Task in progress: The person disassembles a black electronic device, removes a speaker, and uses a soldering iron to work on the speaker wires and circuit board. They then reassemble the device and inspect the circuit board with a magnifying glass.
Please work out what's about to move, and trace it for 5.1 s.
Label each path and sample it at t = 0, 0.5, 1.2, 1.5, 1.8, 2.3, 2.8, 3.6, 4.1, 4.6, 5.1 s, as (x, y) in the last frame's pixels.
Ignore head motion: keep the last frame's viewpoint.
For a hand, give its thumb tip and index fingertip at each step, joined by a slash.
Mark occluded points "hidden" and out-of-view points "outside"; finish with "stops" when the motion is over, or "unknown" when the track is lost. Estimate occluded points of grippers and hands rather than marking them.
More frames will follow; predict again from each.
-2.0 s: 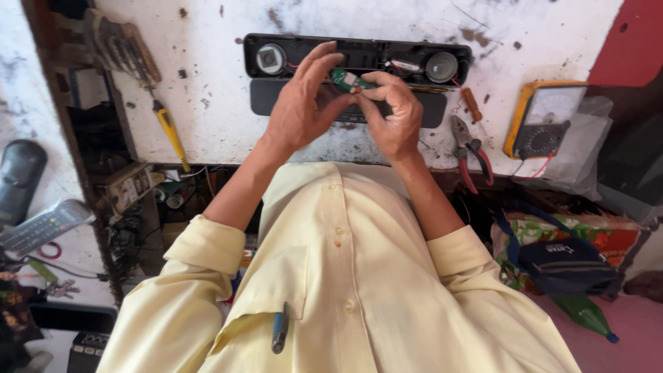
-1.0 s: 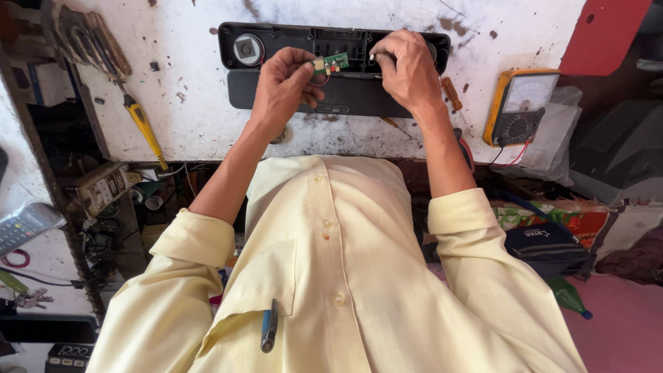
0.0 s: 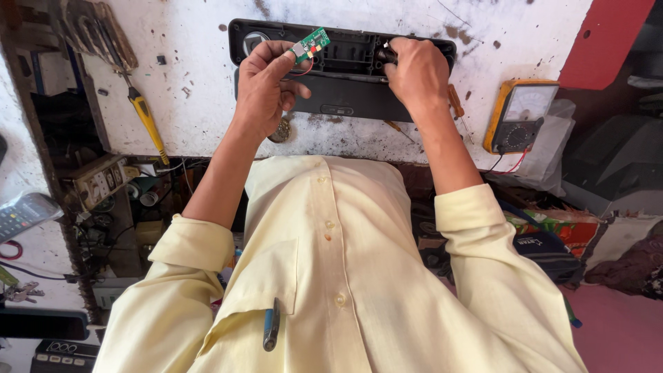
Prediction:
small green circuit board: (309, 46) (305, 46) (286, 43) (287, 42) (284, 40) (289, 43) (288, 40) (288, 38) (286, 34) (289, 33) (285, 39)
cylindrical battery with wire lead: (387, 56) (396, 53) (340, 55) (344, 44) (348, 49) (346, 46) (352, 45) (354, 52) (348, 73) (345, 69) (339, 69)
left hand: (290, 53)/(294, 51) (286, 52)/(291, 48) (273, 55)/(275, 41) (272, 54)/(277, 41) (270, 52)/(274, 40) (273, 53)/(278, 41) (271, 51)/(277, 39) (273, 49)/(285, 30) (272, 51)/(273, 22) (276, 48)/(279, 27) (270, 50)/(277, 36)
right hand: (395, 66)/(397, 58) (388, 63)/(393, 45) (347, 53)/(343, 46) (356, 45)/(346, 43) (358, 49)/(350, 46) (352, 55)/(352, 44) (364, 50)/(362, 42) (361, 62)/(369, 53) (359, 79)/(365, 72) (353, 79)/(360, 58) (342, 69)/(347, 62)

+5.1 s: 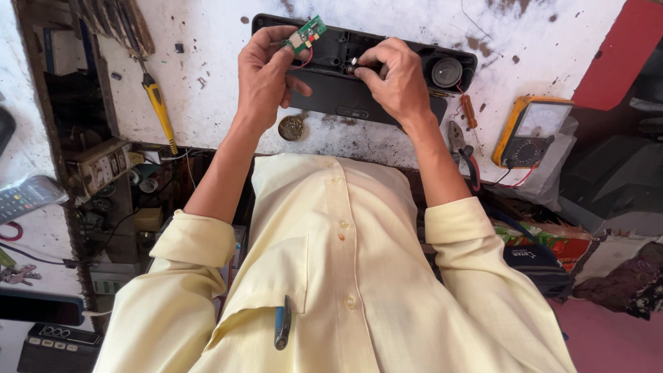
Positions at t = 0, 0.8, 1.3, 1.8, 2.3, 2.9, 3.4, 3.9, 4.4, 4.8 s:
small green circuit board: (305, 35) (318, 42) (311, 50) (337, 35) (346, 22) (353, 28) (353, 27) (355, 31) (353, 40) (351, 41)
left hand: (288, 45)/(296, 31) (299, 51)/(307, 39) (296, 59)/(303, 48) (320, 40)/(326, 32) (328, 30)/(336, 16) (335, 34)/(342, 22) (336, 34)/(342, 26) (339, 35)/(346, 26) (344, 42)/(351, 32) (338, 44)/(349, 35)
right hand: (359, 70)/(364, 63) (372, 53)/(371, 46) (364, 40)/(360, 32) (365, 39)/(369, 34) (356, 47)/(362, 40) (364, 46)/(364, 45) (363, 44)/(363, 45) (365, 52)/(369, 47) (362, 57)/(368, 58) (360, 57)/(371, 46)

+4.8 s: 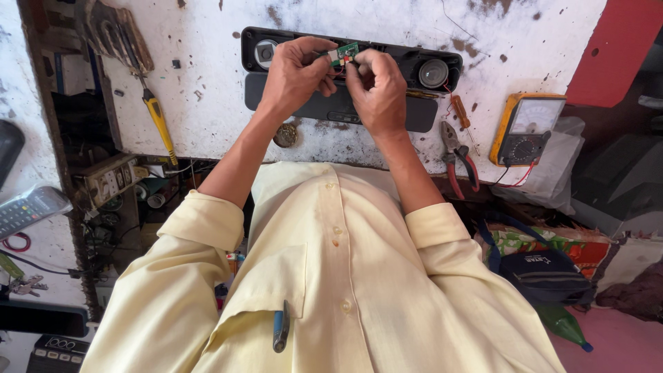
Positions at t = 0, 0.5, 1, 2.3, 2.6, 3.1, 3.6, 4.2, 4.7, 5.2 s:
small green circuit board: (342, 54) (338, 73) (320, 52) (309, 71) stops
round speaker driver: (433, 73) (433, 73) (433, 73) (434, 27) (446, 18) (459, 51) (383, 100) (360, 116) (399, 93) (426, 117)
left hand: (328, 56)/(337, 48) (328, 65)/(338, 61) (308, 50)/(317, 43) (299, 90)/(299, 76) (315, 94)/(318, 80) (362, 124)/(358, 95) (375, 143)/(378, 107) (356, 152)/(365, 127) (371, 143)/(380, 101) (390, 135)/(395, 131)
right hand: (349, 67)/(358, 56) (344, 78)/(346, 61) (441, 94)/(461, 73) (439, 60)/(443, 61) (460, 54)/(460, 58) (471, 75)/(471, 86) (390, 121)/(392, 115) (367, 140)/(364, 124) (387, 124)/(403, 99) (409, 130)/(437, 108)

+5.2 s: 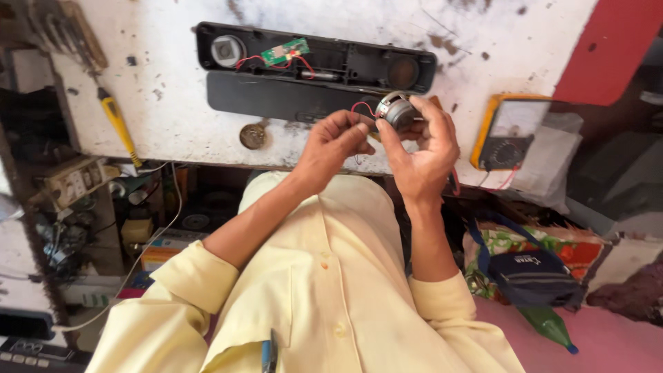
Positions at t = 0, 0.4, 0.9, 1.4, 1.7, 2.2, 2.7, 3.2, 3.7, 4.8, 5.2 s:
small green circuit board: (285, 53) (285, 53) (285, 53) (285, 53) (285, 53) (285, 53) (285, 53) (285, 53) (301, 64) (316, 70) (322, 73)
round speaker driver: (396, 111) (418, 104) (407, 91) (401, 90) stops
left hand: (365, 128)/(371, 123) (345, 111)/(345, 109) (342, 106)/(343, 103) (346, 109)/(343, 103) (341, 114)/(342, 106) (340, 115)/(337, 107) (338, 114)/(336, 112) (274, 86)/(276, 61) (278, 83)/(284, 61) (325, 84)/(315, 65) (324, 86)/(320, 69)
right hand: (383, 123)/(413, 98) (405, 117)/(423, 88) (397, 97)/(423, 83) (393, 95)/(415, 81) (392, 95)/(412, 81) (346, 125)/(339, 95) (346, 116)/(344, 114) (350, 107)/(347, 104) (340, 106)/(339, 101) (327, 115)/(324, 107) (335, 99)/(338, 96)

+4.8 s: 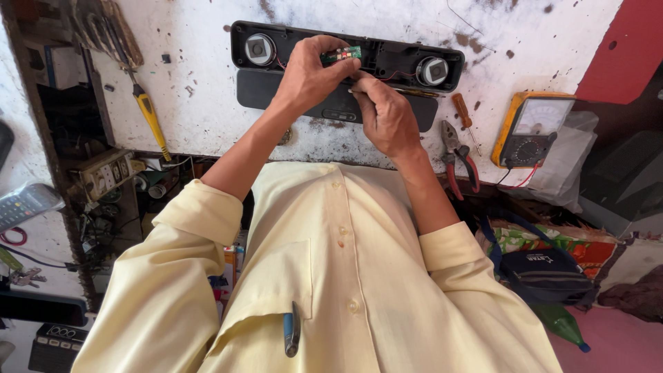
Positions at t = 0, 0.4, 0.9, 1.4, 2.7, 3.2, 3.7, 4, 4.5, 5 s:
small green circuit board: (341, 56) (347, 59) (348, 62) (350, 63) (363, 70) (358, 80) (356, 93) (354, 100) (352, 105) (351, 105)
left hand: (354, 64)/(343, 47) (352, 67)/(349, 51) (353, 70)/(349, 50) (353, 71)/(350, 46) (356, 79)/(366, 51) (351, 90)/(347, 69) (346, 102)/(344, 84) (344, 108)/(347, 91) (343, 117)/(343, 96) (343, 117)/(338, 96)
right hand: (357, 92)/(355, 84) (366, 76)/(370, 72) (362, 75)/(364, 69) (362, 78)/(362, 70) (374, 77)/(375, 59) (377, 83)/(382, 81) (373, 96)/(378, 94) (369, 110)/(372, 99) (364, 113)/(369, 94) (364, 114)/(371, 95)

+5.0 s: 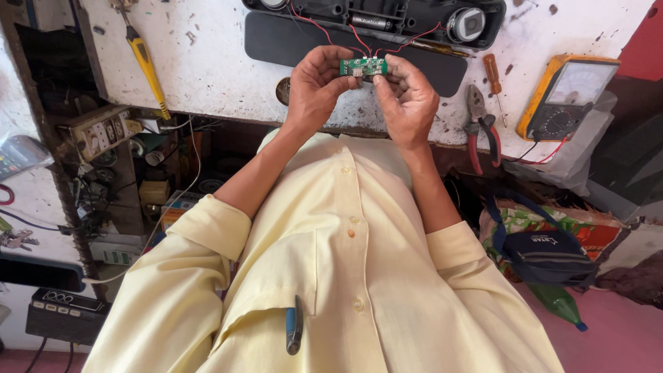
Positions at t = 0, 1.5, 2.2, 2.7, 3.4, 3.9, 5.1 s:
small green circuit board: (363, 67) (367, 64) (375, 48) stops
left hand: (353, 80)/(349, 56) (350, 75)/(349, 52) (337, 78)/(333, 44) (394, 184)/(410, 128) (221, 147)/(251, 179) (303, 167)/(295, 160) (339, 121)/(341, 121)
right hand: (378, 78)/(388, 56) (377, 76)/(387, 54) (390, 71)/(402, 51) (383, 98)/(349, 83) (364, 128)/(364, 117) (354, 50)/(359, 38) (368, 117)/(364, 110)

